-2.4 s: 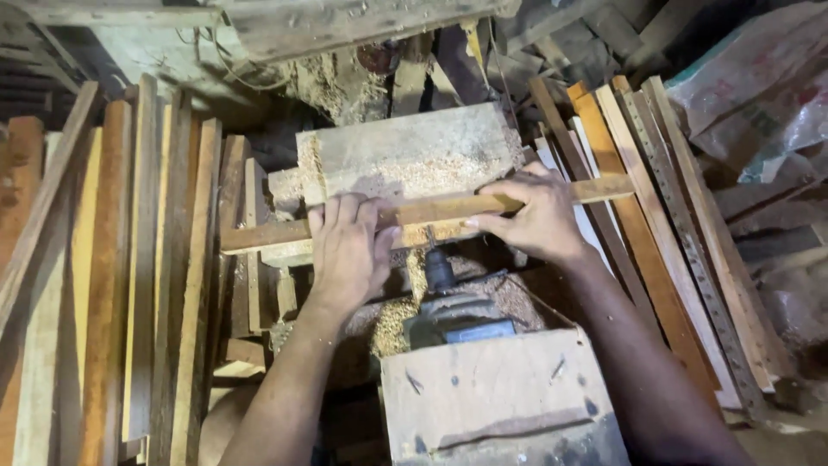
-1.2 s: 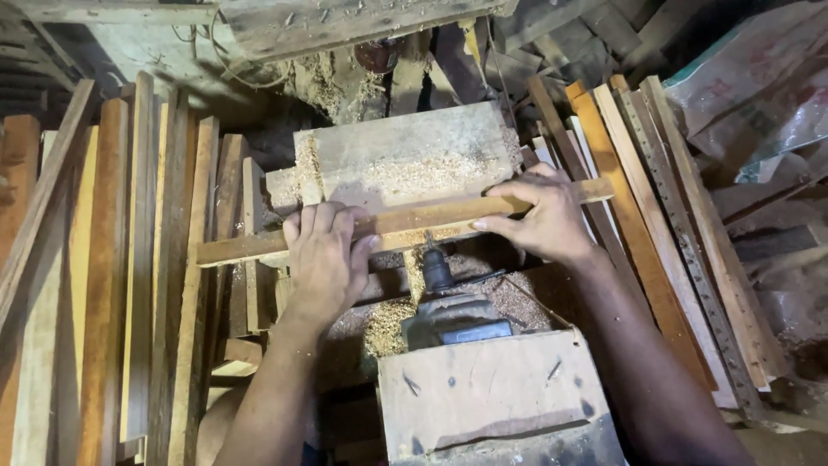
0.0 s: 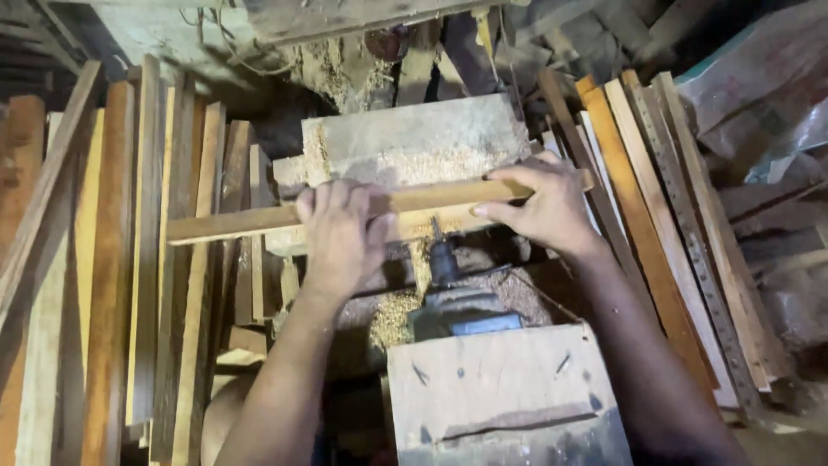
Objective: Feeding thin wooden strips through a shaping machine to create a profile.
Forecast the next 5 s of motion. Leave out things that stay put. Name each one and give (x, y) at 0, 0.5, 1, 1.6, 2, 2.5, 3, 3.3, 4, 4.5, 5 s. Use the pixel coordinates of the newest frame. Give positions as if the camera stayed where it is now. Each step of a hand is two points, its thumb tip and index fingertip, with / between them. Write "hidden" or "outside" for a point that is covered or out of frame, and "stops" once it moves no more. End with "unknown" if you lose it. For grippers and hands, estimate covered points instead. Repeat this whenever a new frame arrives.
brown wooden strip: (383, 203) (370, 220) (349, 214) (342, 212) (328, 220) (325, 221) (305, 225) (302, 217) (284, 228) (268, 223) (262, 229)
left hand: (388, 223)/(374, 197) (380, 236)/(369, 211) (395, 226)/(386, 202) (396, 223)/(381, 201) (403, 232)/(393, 204) (407, 230)/(397, 205) (408, 226)/(399, 203) (406, 226)/(398, 202) (405, 229)/(396, 206) stops
right hand: (483, 214)/(495, 182) (492, 220)/(504, 195) (468, 218)/(480, 193) (471, 214)/(481, 185) (476, 216)/(483, 190) (478, 220)/(488, 194) (458, 221)/(467, 195) (459, 214)/(465, 186) (470, 221)/(475, 195) (464, 217)/(464, 190) (464, 221)/(467, 190)

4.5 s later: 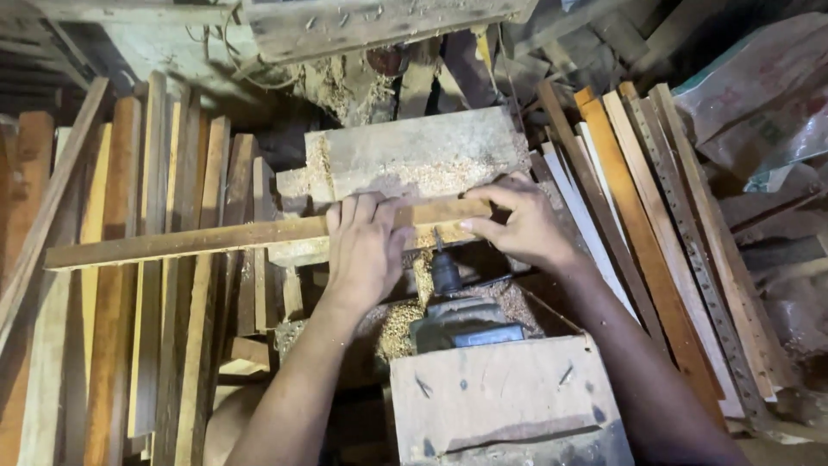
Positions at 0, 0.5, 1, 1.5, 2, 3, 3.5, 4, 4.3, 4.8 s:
brown wooden strip: (272, 232) (266, 238) (250, 236) (237, 238) (225, 244) (324, 222) (671, 186) (733, 245) (701, 255) (701, 255)
left hand: (405, 238)/(399, 210) (404, 240)/(398, 213) (409, 232)/(400, 212) (394, 234)/(391, 214) (410, 237)/(401, 215) (364, 233)/(371, 205) (609, 227)/(632, 182) (655, 250)/(663, 205) (485, 213)/(462, 178) (131, 386)/(114, 388)
right hand: (466, 226)/(466, 199) (466, 230)/(469, 200) (459, 227)/(456, 201) (463, 224)/(450, 200) (455, 227)/(448, 204) (473, 239)/(481, 193) (697, 306)/(711, 296) (736, 315)/(754, 306) (632, 261)/(641, 230) (315, 297)/(298, 260)

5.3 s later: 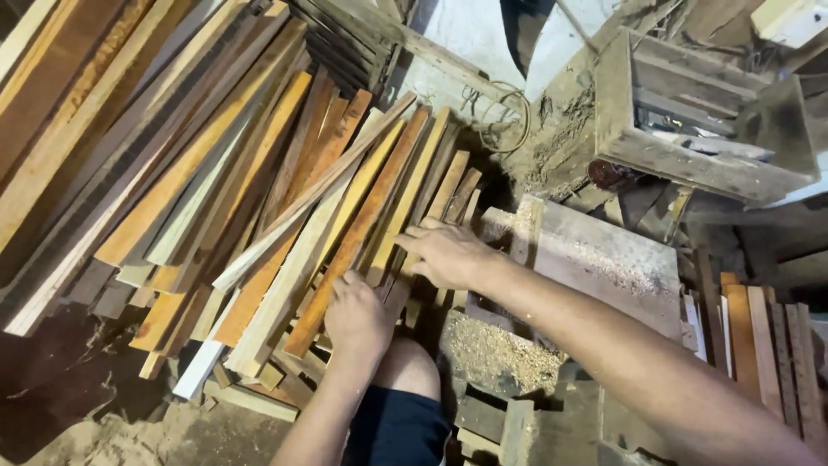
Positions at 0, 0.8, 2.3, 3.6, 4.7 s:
pale wooden strip: (411, 220) (660, 276) (708, 319) (699, 324) (729, 337)
left hand: (383, 293)/(359, 286) (503, 278)/(499, 262) (585, 283)/(590, 277) (559, 274)/(570, 263) (598, 299)/(603, 293)
right hand: (411, 273)/(397, 243) (576, 281)/(577, 263) (756, 326)/(723, 343) (690, 337)/(692, 313) (754, 333)/(724, 355)

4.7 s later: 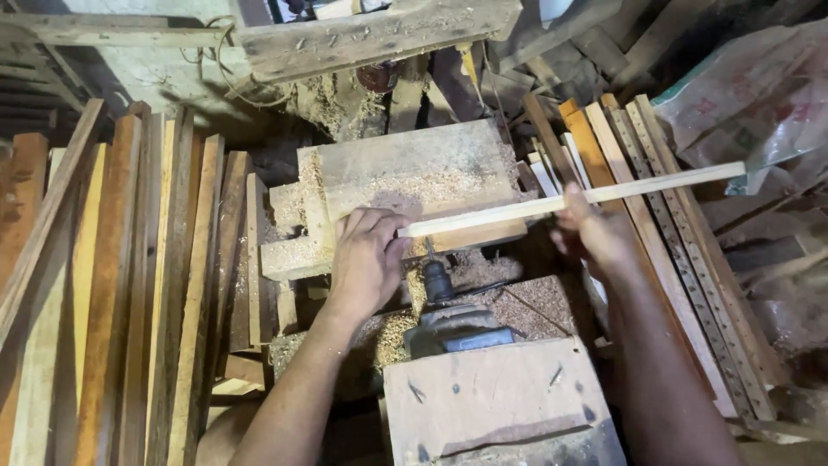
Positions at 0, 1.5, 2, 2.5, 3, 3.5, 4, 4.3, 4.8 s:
pale wooden strip: (550, 205) (548, 212) (563, 208) (563, 212) (554, 211) (548, 218) (542, 215) (538, 217) (521, 215)
left hand: (406, 242)/(409, 230) (402, 247)/(403, 228) (409, 246)/(412, 230) (410, 249)/(415, 235) (384, 247)/(394, 230) (388, 255)/(393, 239) (400, 246)/(397, 231) (402, 249)/(399, 238) (376, 247)/(376, 230)
right hand: (574, 183)/(566, 215) (471, 233)/(468, 216) (467, 236)/(470, 218) (468, 238)/(471, 220) (472, 239)/(477, 217) (472, 241)/(479, 223) (458, 237)/(460, 220) (457, 243)/(461, 225) (473, 238)/(483, 216)

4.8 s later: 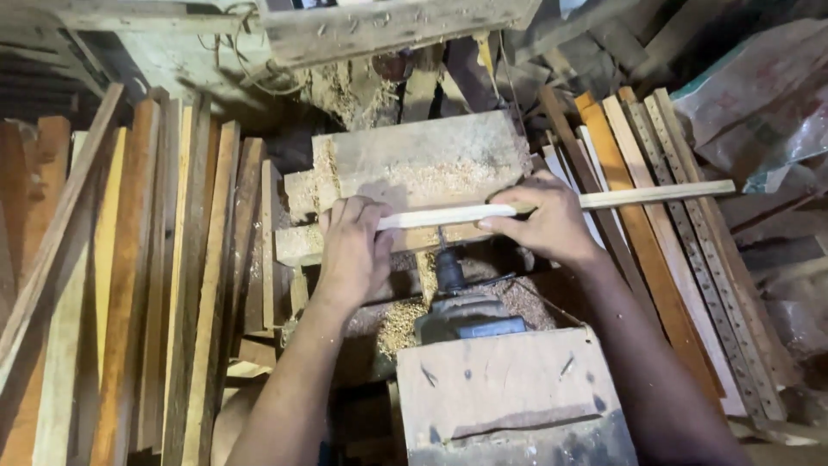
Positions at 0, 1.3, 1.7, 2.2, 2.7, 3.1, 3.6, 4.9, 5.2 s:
pale wooden strip: (534, 206) (521, 210) (504, 205) (504, 212) (495, 212) (495, 214) (475, 213) (455, 221) (441, 211)
left hand: (388, 234)/(389, 218) (415, 231)/(411, 220) (396, 232)/(388, 215) (397, 241)/(393, 226) (414, 233)/(408, 216) (414, 236)/(407, 223) (395, 238)/(387, 222) (412, 237)/(406, 224) (392, 231)/(394, 214)
right hand: (485, 227)/(496, 206) (469, 228)/(477, 210) (488, 223)/(497, 203) (493, 230)/(502, 209) (474, 224)/(481, 209) (472, 228)/(482, 209) (490, 225)/(499, 205) (464, 228)/(477, 209) (486, 221)/(493, 202)

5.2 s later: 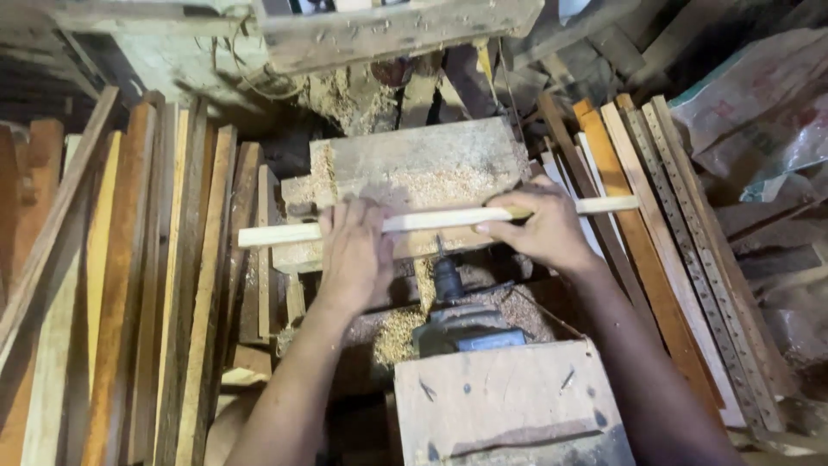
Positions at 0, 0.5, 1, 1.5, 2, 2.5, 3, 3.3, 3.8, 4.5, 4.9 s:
pale wooden strip: (439, 220) (434, 226) (425, 220) (415, 228) (402, 225) (394, 232) (380, 229) (373, 233) (363, 229) (347, 240) (328, 237)
left hand: (389, 239)/(392, 223) (408, 244)/(401, 229) (393, 240)/(393, 220) (413, 242)/(409, 226) (395, 239)/(398, 224) (413, 240)/(408, 228) (404, 246)/(406, 226) (414, 243)/(409, 227) (396, 236)/(398, 220) (412, 246)/(406, 230) (405, 248)/(404, 225)

